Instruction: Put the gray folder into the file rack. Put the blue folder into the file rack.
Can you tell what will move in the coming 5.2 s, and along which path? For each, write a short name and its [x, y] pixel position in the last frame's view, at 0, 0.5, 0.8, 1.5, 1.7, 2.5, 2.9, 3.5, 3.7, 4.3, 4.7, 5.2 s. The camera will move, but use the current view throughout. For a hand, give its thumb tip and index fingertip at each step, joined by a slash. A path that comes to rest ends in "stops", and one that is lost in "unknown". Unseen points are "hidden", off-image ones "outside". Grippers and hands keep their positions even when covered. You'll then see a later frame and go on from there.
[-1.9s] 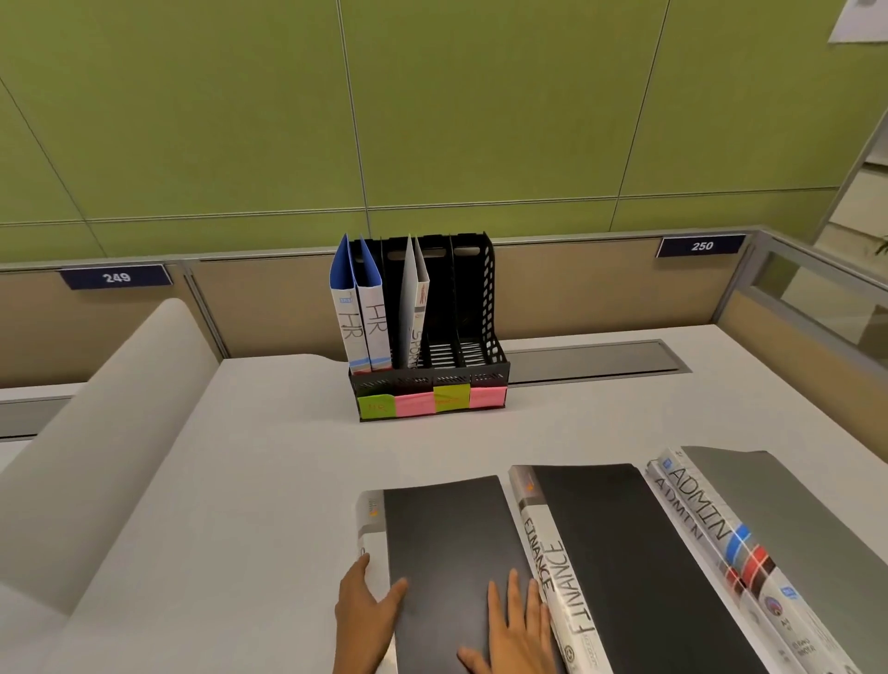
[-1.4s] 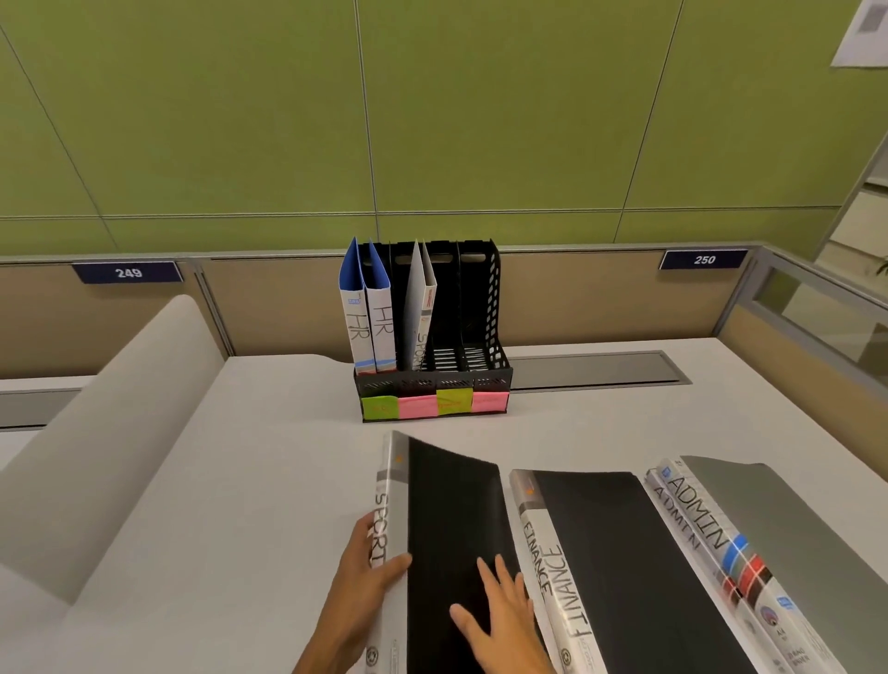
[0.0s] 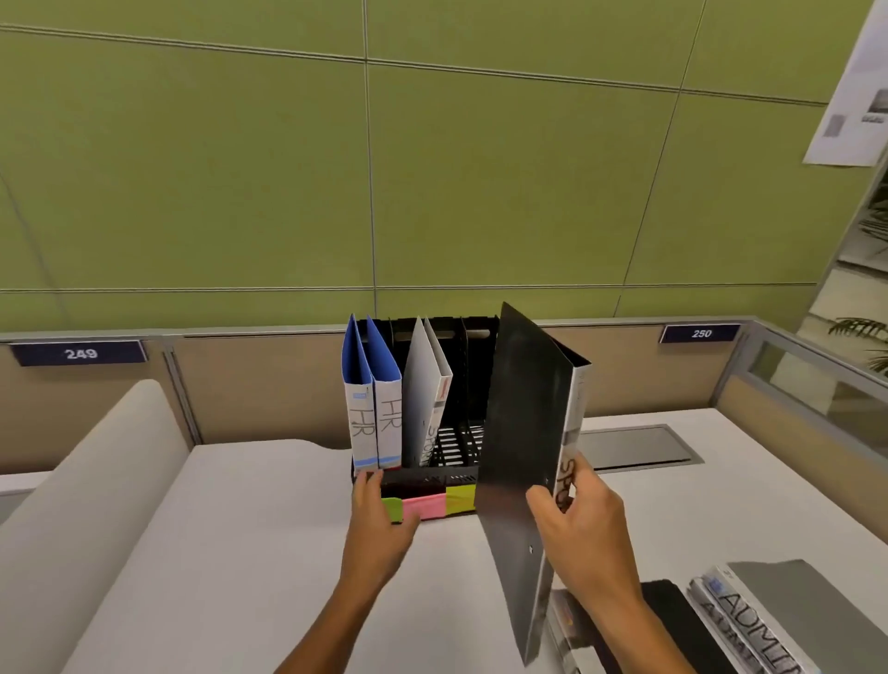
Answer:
black SPORTS folder: [530, 466] [460, 394] [442, 345] [412, 333] [416, 333] [423, 379] [424, 392] stops
black FINANCE folder: [666, 639] [666, 639] [666, 639] [666, 639] [666, 639] [666, 639] [666, 639] [666, 639] [666, 639] [666, 639] outside outside
left hand: [421, 512]/[391, 471] [396, 481]/[365, 442] [388, 475]/[365, 444] [385, 477]/[366, 449] [385, 476]/[366, 448] [382, 491]/[360, 458] [401, 517]/[374, 487] [486, 587]/[442, 537] [535, 639]/[485, 572] outside outside outside
right hand: [534, 485]/[534, 489] [469, 406]/[469, 401] [444, 377]/[443, 370] [416, 371]/[416, 376] [413, 368]/[417, 380] [413, 445]/[419, 405] [434, 498]/[448, 445] [555, 591]/[573, 520] [644, 641]/[666, 566] outside outside outside

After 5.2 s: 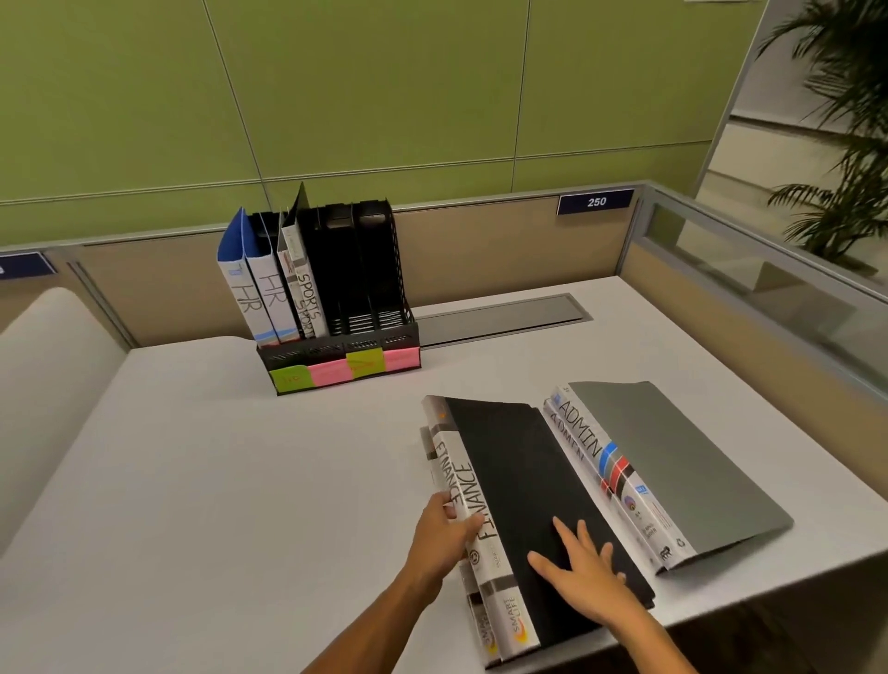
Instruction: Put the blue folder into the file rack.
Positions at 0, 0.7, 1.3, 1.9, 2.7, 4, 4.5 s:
black FINANCE folder: [527, 511] [509, 457] [511, 352] [475, 280] [382, 204] [341, 229] [330, 246]
left hand: [483, 512]/[461, 493] [489, 464]/[462, 441] [495, 437]/[471, 420] [443, 377]/[430, 350] [290, 336]/[249, 332] [281, 344]/[267, 341] [281, 344]/[266, 341]
right hand: [529, 555]/[554, 518] [498, 475]/[522, 430] [456, 406]/[505, 338] [442, 357]/[448, 358] [368, 263]/[373, 245] [343, 279]/[356, 251] [339, 309]/[344, 279]

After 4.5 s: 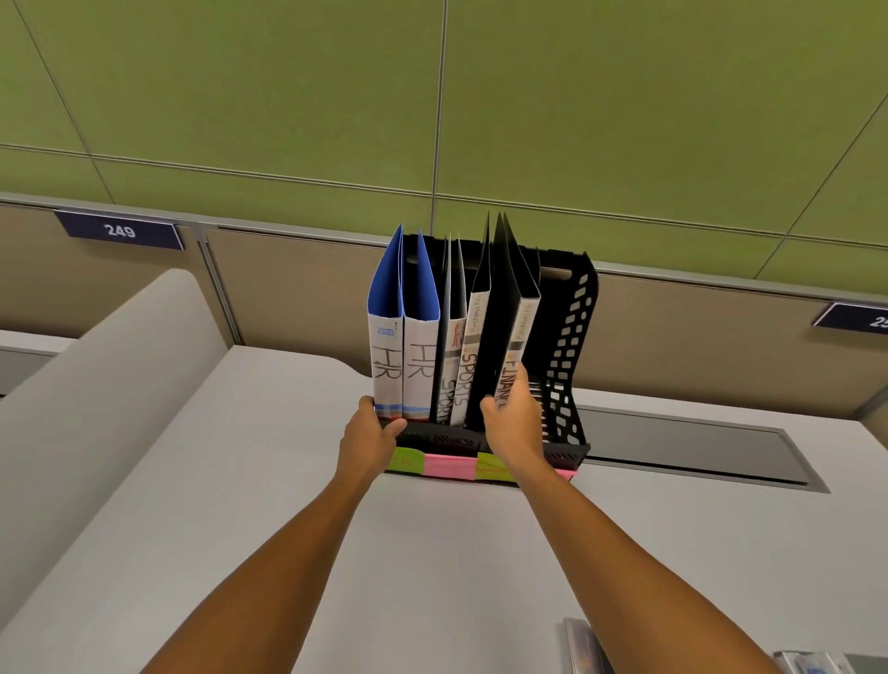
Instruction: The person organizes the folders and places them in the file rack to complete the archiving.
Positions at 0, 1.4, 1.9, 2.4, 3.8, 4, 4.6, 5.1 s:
black FINANCE folder: [513, 320] [515, 340] stops
black FINANCE folder: [588, 650] [588, 650] [588, 650] [588, 650] outside [609, 669] [595, 421] [701, 370]
left hand: [401, 419]/[383, 405] outside/[546, 617] unknown
right hand: [492, 400]/[508, 358] outside/[621, 614] unknown

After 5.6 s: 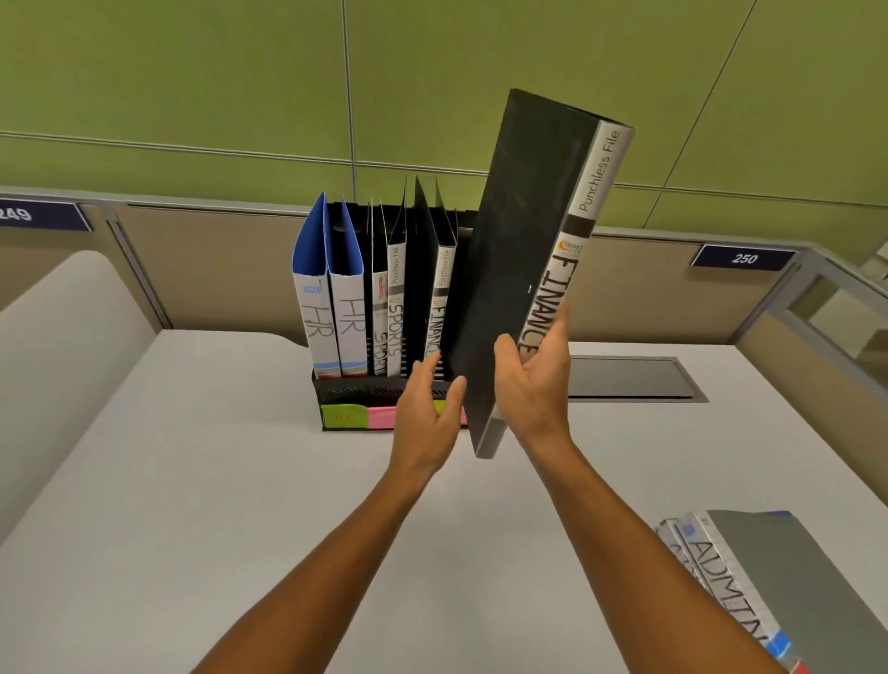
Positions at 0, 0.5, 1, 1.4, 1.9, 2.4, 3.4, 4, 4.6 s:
black FINANCE folder: [534, 264] [496, 256] [480, 241] [472, 239] [453, 283] [457, 295] stops
left hand: [461, 377]/[436, 348] [453, 435]/[422, 374] [450, 442]/[421, 378] [449, 444]/[420, 378] [446, 447]/[421, 378] [449, 435]/[418, 374] [558, 519]/[524, 443] [725, 639]/[679, 536] outside/[763, 614]
right hand: [506, 337]/[549, 293] [484, 305]/[523, 264] [460, 297]/[491, 261] [446, 294]/[483, 268] [438, 355]/[447, 303] [450, 372]/[464, 321] [571, 530]/[591, 469] [798, 655]/[832, 596] outside

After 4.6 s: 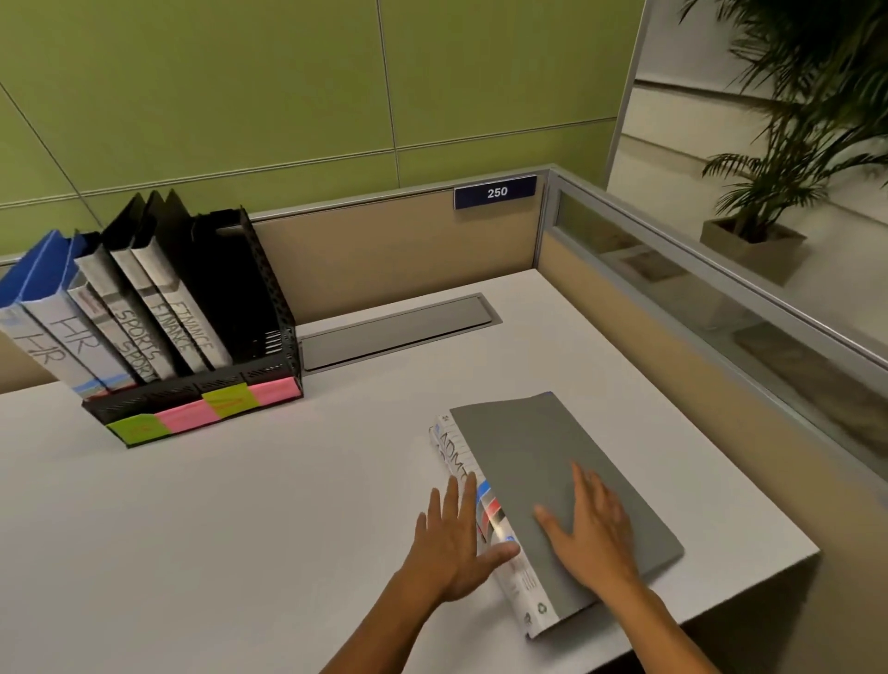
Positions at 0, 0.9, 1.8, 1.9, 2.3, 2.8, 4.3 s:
gray ADMIN folder: [558, 500] [557, 497] [465, 385] [434, 362] [362, 338] [289, 326] [215, 241]
left hand: [525, 541]/[469, 472] [530, 488]/[479, 470] [467, 404]/[430, 374] [442, 394]/[403, 364] [367, 402]/[299, 367] [244, 391]/[237, 362] [254, 425]/[219, 381]
right hand: [539, 506]/[582, 462] [554, 519]/[582, 485] [447, 392]/[471, 348] [390, 380]/[429, 322] [291, 384]/[342, 336] [272, 366]/[292, 334] [203, 272]/[215, 252]

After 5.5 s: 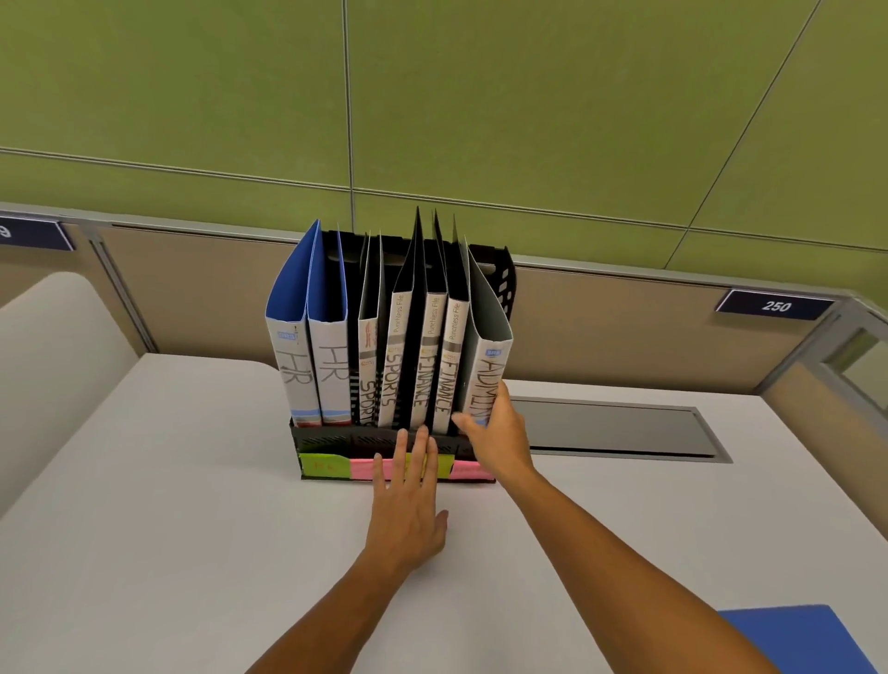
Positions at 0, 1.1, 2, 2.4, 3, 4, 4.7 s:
blue ADMIN folder: [798, 642] [798, 642] [798, 642] [798, 642] outside [746, 655] [629, 507]
left hand: [450, 516]/[429, 443] [657, 649]/[582, 537] outside outside outside outside outside/[774, 629]
right hand: [456, 416]/[483, 378] [680, 644]/[697, 562] outside outside outside outside [783, 638]/[819, 587]

